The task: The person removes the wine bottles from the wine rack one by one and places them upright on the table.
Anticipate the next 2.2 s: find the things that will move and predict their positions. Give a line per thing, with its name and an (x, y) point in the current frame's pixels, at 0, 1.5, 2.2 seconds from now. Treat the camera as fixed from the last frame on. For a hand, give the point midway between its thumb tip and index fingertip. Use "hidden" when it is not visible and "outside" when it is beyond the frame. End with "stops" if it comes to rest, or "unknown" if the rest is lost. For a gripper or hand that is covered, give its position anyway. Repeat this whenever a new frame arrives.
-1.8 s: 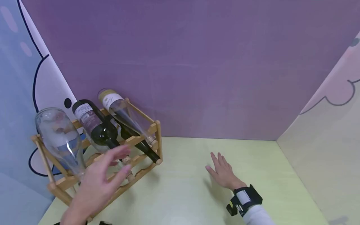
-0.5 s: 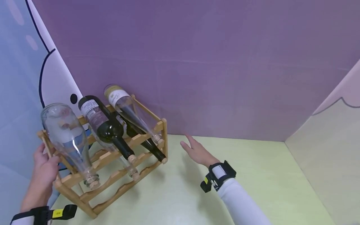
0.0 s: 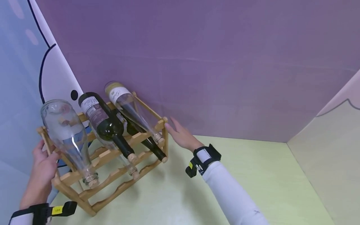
left hand: (56, 142) (54, 141) (78, 136)
right hand: (167, 120) (156, 117) (156, 118)

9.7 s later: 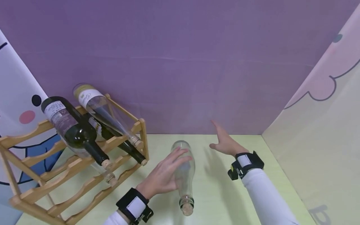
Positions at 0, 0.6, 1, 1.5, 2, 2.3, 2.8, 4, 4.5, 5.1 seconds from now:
clear glass bottle with black label: (184, 173) (186, 161) (186, 158) (186, 160) (190, 153) (190, 150) (199, 149) (218, 149) stops
left hand: (187, 168) (187, 156) (188, 153) (187, 152) (189, 149) (187, 148) (182, 149) (181, 145) stops
right hand: (207, 131) (196, 135) (182, 155) (173, 161) (179, 148) (184, 140) (195, 130) (215, 124) stops

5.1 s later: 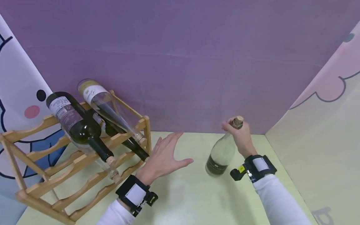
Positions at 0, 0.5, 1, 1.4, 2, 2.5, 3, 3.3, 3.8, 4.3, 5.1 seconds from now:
clear glass bottle with black label: (222, 151) (223, 151) (224, 150) (229, 149) (240, 148) (249, 147) (255, 146) stops
left hand: (185, 143) (177, 136) (154, 131) (128, 127) (87, 131) (71, 138) (75, 145) (76, 149) stops
right hand: (220, 123) (221, 125) (224, 124) (229, 122) (241, 120) (251, 119) (258, 117) (257, 118) (263, 112) (260, 95) (152, 117)

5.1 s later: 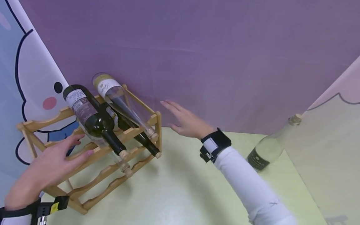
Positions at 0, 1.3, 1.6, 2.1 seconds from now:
left hand: (93, 141) (87, 136) (67, 126) (66, 102)
right hand: (164, 113) (148, 122) stops

